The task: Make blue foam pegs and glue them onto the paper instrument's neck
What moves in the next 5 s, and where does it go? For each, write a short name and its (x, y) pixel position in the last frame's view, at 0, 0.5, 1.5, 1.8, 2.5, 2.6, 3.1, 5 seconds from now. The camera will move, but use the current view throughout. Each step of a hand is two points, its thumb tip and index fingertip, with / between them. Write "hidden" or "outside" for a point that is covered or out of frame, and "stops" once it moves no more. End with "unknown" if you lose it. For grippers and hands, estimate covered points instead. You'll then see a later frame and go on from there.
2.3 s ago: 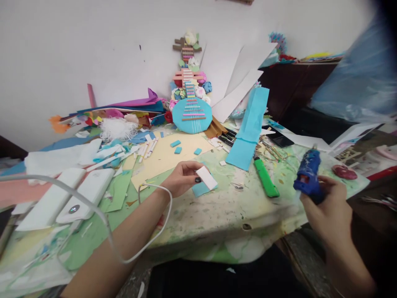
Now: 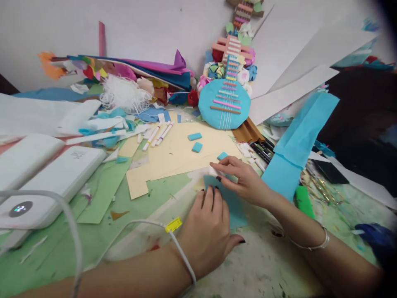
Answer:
small light blue paper sheet: (228, 204) (221, 194) (218, 190) (217, 190) (212, 185) (212, 185) (214, 187) hidden
left hand: (244, 240)/(224, 198) (240, 231)/(226, 200) (235, 224)/(224, 205) (233, 222)/(224, 205) (229, 215)/(222, 203) (228, 216)/(223, 203) (235, 220)/(224, 205) unknown
right hand: (222, 175)/(209, 167) (220, 182)/(212, 176) (217, 179)/(209, 173) (217, 180)/(209, 174) (215, 180)/(209, 174) (215, 180)/(208, 174) (215, 179)/(207, 174) (222, 181)/(212, 168)

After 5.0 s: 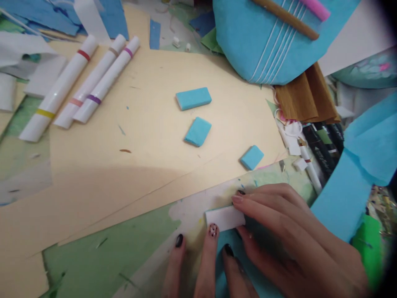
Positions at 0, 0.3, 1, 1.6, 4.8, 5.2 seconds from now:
white foam rectangle: (225, 219) (225, 218) (224, 216) (254, 265) hidden hidden
right hand: (246, 230)/(231, 207) (245, 227)/(232, 218) (260, 234)/(238, 225) (350, 259)/(298, 259) unknown

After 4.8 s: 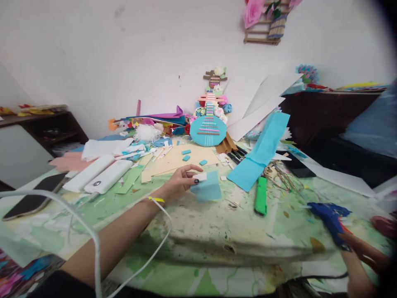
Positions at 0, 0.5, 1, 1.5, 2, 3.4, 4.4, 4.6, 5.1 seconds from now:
blue hot glue gun: (331, 221) (331, 221) (329, 215) (325, 201) (231, 181) (231, 194) (228, 191) (230, 192) (237, 197)
small light blue paper sheet: (208, 187) (209, 197) (211, 189) (209, 168) (196, 163) (196, 173) stops
left hand: (200, 183)/(201, 173) (201, 183)/(201, 182) (200, 177)/(199, 175) (200, 175)/(198, 172) (201, 177)/(202, 173) (205, 184)/(204, 179) (203, 182)/(202, 176) stops

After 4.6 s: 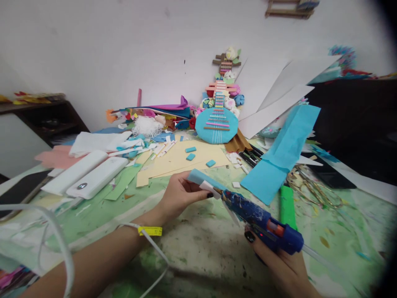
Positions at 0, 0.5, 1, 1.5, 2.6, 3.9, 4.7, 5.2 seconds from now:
blue hot glue gun: (262, 223) (268, 227) (308, 222) (348, 216) (356, 241) stops
small light blue paper sheet: (203, 178) (204, 178) (202, 176) (203, 175) (208, 183) (223, 176) (210, 174) (200, 176)
left hand: (214, 196)/(212, 188) (212, 193)/(210, 185) (210, 191)/(207, 184) (209, 188)/(204, 181) (203, 194)/(208, 187) (207, 184)/(209, 188) (206, 186)/(205, 190) (199, 188)/(193, 193)
right hand: (247, 228)/(238, 212) (253, 234)/(247, 216) unknown

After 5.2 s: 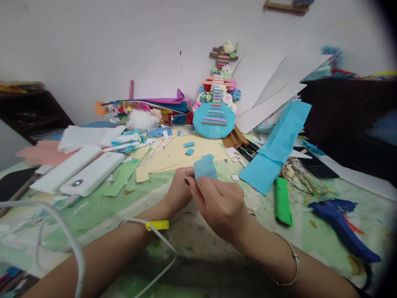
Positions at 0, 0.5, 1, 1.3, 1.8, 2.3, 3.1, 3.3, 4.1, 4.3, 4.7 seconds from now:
white foam rectangle: (209, 177) (206, 174) (203, 172) (202, 173) (206, 172) (207, 174) hidden hidden hidden hidden hidden
small light blue paper sheet: (205, 169) (203, 166) (220, 163) (223, 164) (226, 164) (225, 166) (219, 166) (213, 160) (209, 164) (206, 166) (206, 169)
right hand: (191, 183)/(202, 199) (191, 178)/(200, 191) (237, 150)/(237, 167) (243, 151)/(242, 166) (244, 152)/(248, 172) (241, 156)/(240, 171) (242, 155)/(239, 170) (240, 154)/(223, 163) (209, 175)/(207, 171) (213, 173)/(210, 168) (216, 174)/(215, 170)

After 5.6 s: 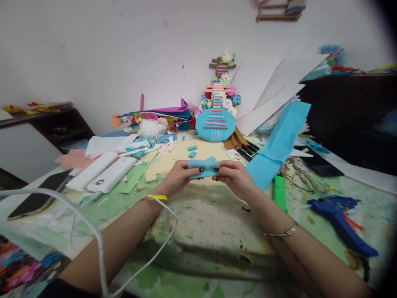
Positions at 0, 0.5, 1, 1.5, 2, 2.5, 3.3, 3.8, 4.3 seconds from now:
right hand: (216, 171)/(216, 169) (218, 172)/(217, 169) (225, 177)/(219, 166) (213, 169)/(210, 167) (210, 171)/(211, 167) (210, 171)/(214, 168) (212, 170)/(212, 166) (217, 171)/(212, 167) (218, 166)/(215, 167)

